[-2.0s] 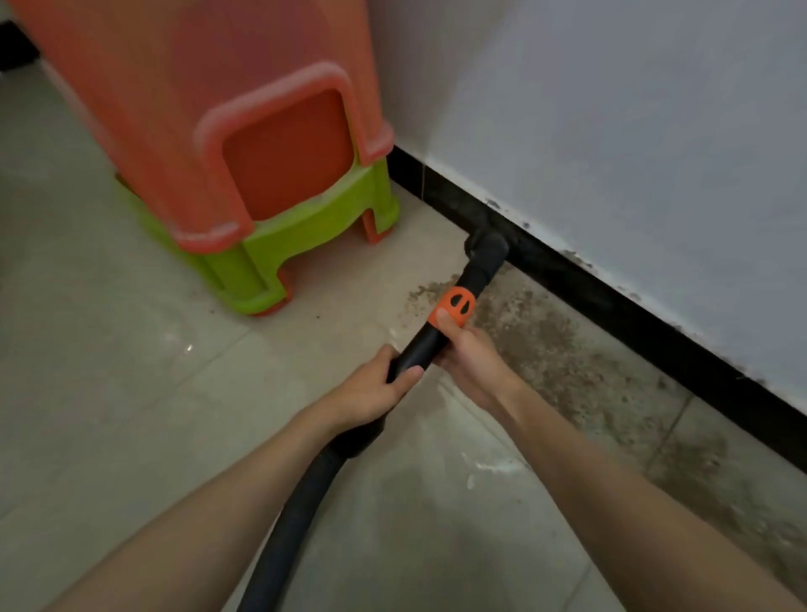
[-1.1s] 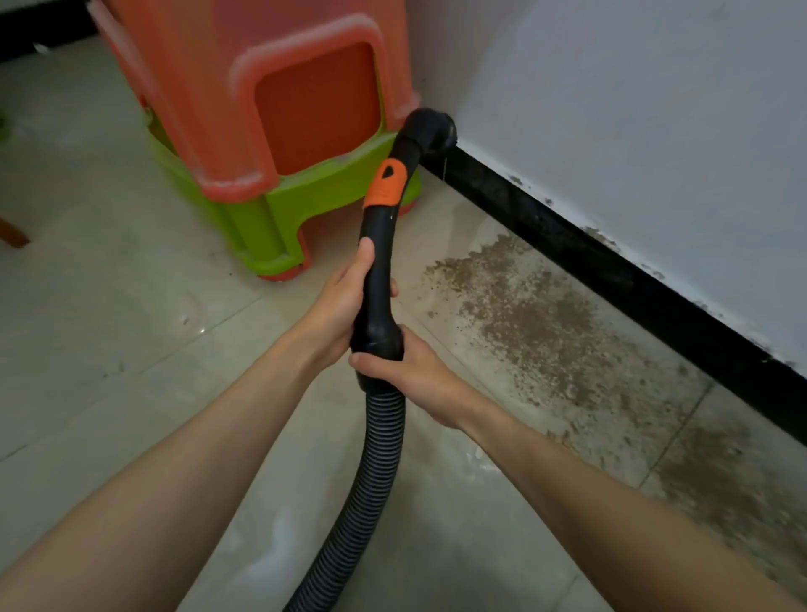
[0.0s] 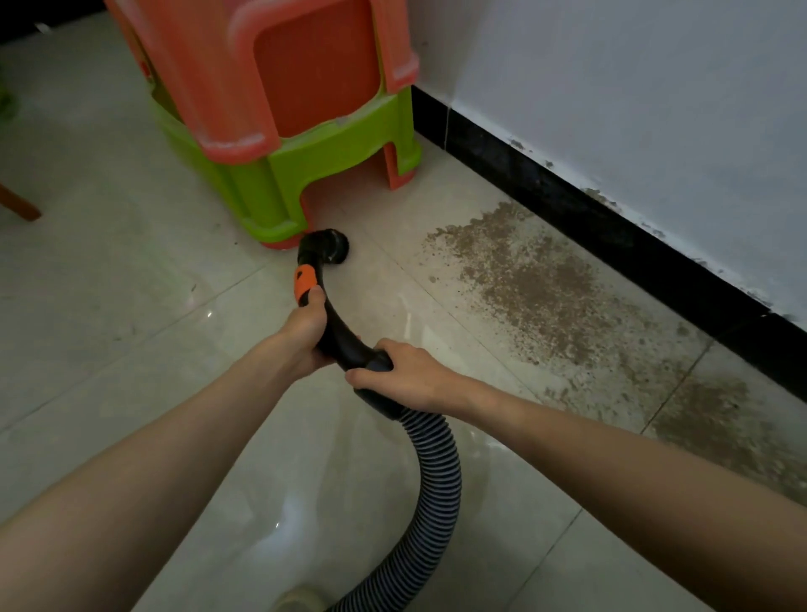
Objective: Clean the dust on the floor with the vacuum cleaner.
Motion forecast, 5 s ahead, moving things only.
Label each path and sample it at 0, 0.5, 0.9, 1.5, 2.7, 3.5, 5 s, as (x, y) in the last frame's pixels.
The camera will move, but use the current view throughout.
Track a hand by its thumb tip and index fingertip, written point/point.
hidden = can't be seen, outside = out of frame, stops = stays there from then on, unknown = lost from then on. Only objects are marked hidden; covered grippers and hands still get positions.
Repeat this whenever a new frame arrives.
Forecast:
black and orange vacuum handle with ribbed hose: (345, 346) (439, 322) (471, 301) (499, 268) (581, 336) (547, 334) (513, 332)
left hand: (324, 289)/(325, 316) (411, 260)/(421, 290) (446, 245)/(452, 272) (481, 209)/(477, 235) (572, 272)/(558, 299) (557, 262)/(541, 292) (521, 264)/(507, 288)
right hand: (341, 371)/(364, 366) (434, 334)/(452, 340) (471, 316)/(481, 323) (494, 273)/(506, 283) (588, 350)/(599, 365) (545, 345)/(548, 355) (510, 343)/(514, 357)

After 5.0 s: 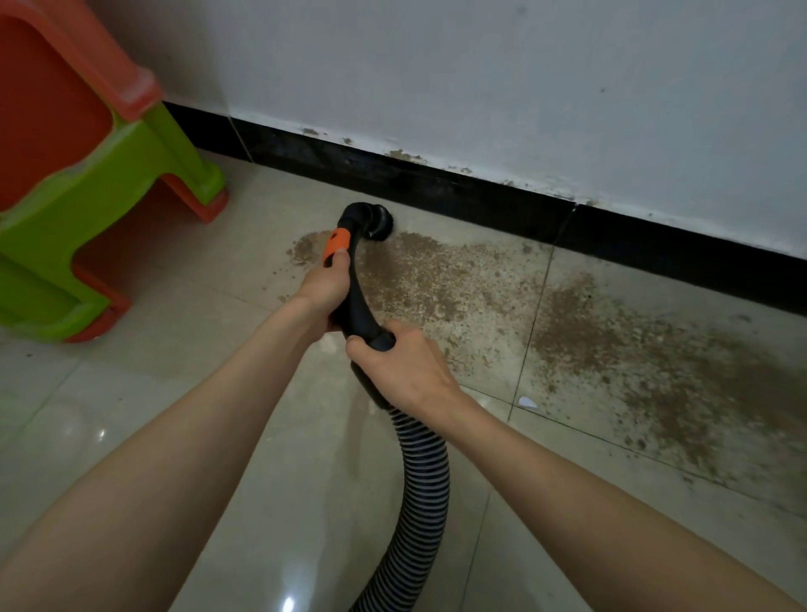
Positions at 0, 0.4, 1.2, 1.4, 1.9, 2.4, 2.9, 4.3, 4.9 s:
black and orange vacuum handle with ribbed hose: (361, 321) (438, 336) (537, 354) (549, 357) (456, 328) (215, 359) (249, 394) (370, 351) (483, 374)
left hand: (343, 249)/(349, 277) (422, 261)/(422, 294) (517, 276)/(509, 304) (537, 280)/(529, 309) (436, 242)/(432, 276) (176, 293)/(200, 316) (212, 320)/(239, 348) (354, 273)/(359, 302) (474, 287)/(468, 319)
right hand: (345, 336)/(362, 347) (428, 357)/(443, 372) (536, 373)/(559, 390) (552, 378)/(567, 390) (443, 352)/(463, 365) (187, 394)/(226, 388) (225, 429)/(258, 422) (348, 377)/(376, 391) (472, 399)/(490, 415)

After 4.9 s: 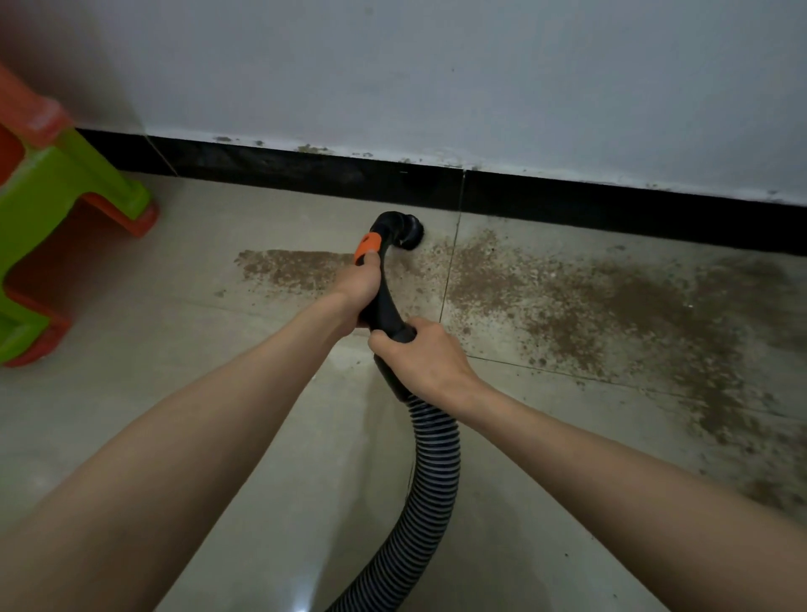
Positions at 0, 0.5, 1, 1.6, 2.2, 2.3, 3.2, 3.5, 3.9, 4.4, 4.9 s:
black and orange vacuum handle with ribbed hose: (387, 317) (416, 296) (421, 325) (402, 368) (259, 342) (210, 348) (179, 350) (193, 346) (236, 348) (288, 349) (337, 352)
left hand: (373, 248)/(380, 279) (403, 228)/(409, 263) (413, 251)/(414, 280) (393, 286)/(400, 321) (247, 270)/(257, 296) (194, 279)/(210, 304) (164, 288)/(184, 317) (185, 283)/(200, 313) (228, 282)/(243, 312) (276, 274)/(295, 315) (329, 274)/(343, 313)
right hand: (368, 330)/(387, 343) (398, 310)/(414, 323) (402, 336)/(418, 355) (377, 391)/(396, 408) (226, 371)/(260, 378) (177, 376)/(214, 379) (142, 371)/(181, 371) (158, 369)/(196, 369) (201, 369)/(237, 370) (262, 367)/(290, 376) (319, 367)/(341, 385)

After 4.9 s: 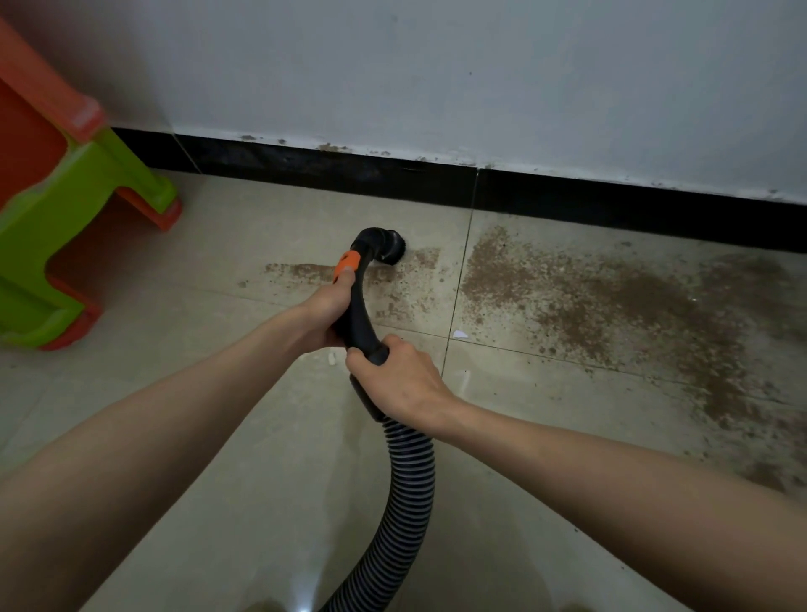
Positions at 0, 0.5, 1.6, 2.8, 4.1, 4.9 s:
black and orange vacuum handle with ribbed hose: (361, 334) (404, 332) (227, 341) (193, 379) (331, 362) (400, 366)
left hand: (353, 262)/(363, 301) (405, 263)/(408, 304) (222, 273)/(243, 302) (178, 314)/(205, 339) (326, 294)/(342, 326) (397, 296)/(410, 333)
right hand: (348, 345)/(367, 363) (395, 328)/(406, 368) (200, 346)/(228, 371) (163, 384)/(199, 394) (309, 365)/(323, 389) (383, 368)/(391, 396)

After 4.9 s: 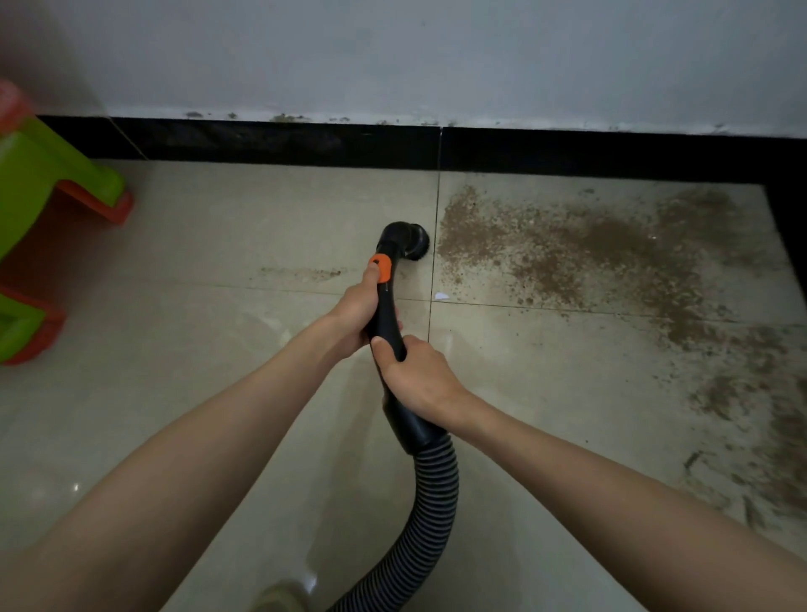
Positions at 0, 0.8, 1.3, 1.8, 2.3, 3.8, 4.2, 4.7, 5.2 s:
black and orange vacuum handle with ribbed hose: (388, 331) (222, 350) (241, 361) (330, 363) (378, 344) (238, 396) (310, 396) (320, 426) (353, 401)
left hand: (376, 263)/(394, 298) (178, 281)/(210, 309) (206, 301)/(238, 331) (305, 294)/(327, 330) (359, 276)/(378, 313) (195, 341)/(227, 364) (279, 330)/(300, 363) (290, 357)/(313, 389) (335, 333)/(350, 364)
right hand: (373, 334)/(384, 360) (195, 363)/(231, 378) (216, 372)/(247, 394) (309, 373)/(332, 406) (358, 350)/(374, 384) (222, 411)/(262, 437) (292, 416)/(325, 444) (308, 452)/(343, 482) (338, 422)/(368, 458)

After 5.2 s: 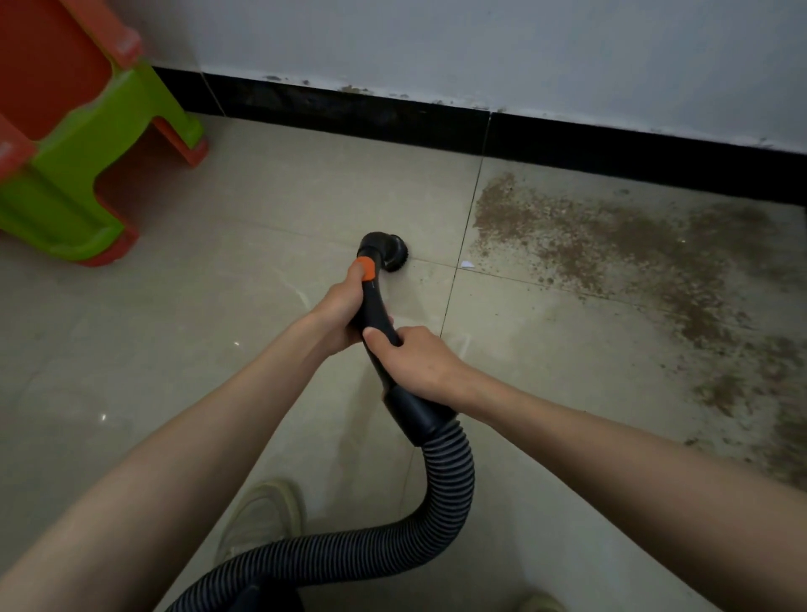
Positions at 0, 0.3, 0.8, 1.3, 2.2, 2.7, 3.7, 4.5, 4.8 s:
black and orange vacuum handle with ribbed hose: (377, 319) (405, 332) (375, 353) (401, 379) (297, 283) (467, 222) (489, 245) (491, 225) (475, 241)
left hand: (370, 262)/(377, 296) (404, 273)/(409, 307) (365, 294)/(376, 327) (391, 319)/(400, 348) (266, 227)/(293, 258) (456, 184)/(461, 212) (506, 198)/(497, 215) (509, 174)/(500, 199) (480, 195)/(485, 229)
right hand: (363, 326)/(384, 361) (389, 339)/(402, 375) (364, 360)/(387, 401) (385, 394)/(402, 439) (294, 290)/(317, 316) (465, 224)/(470, 255) (478, 300)/(499, 282) (478, 294)/(485, 302) (478, 257)/(477, 275)

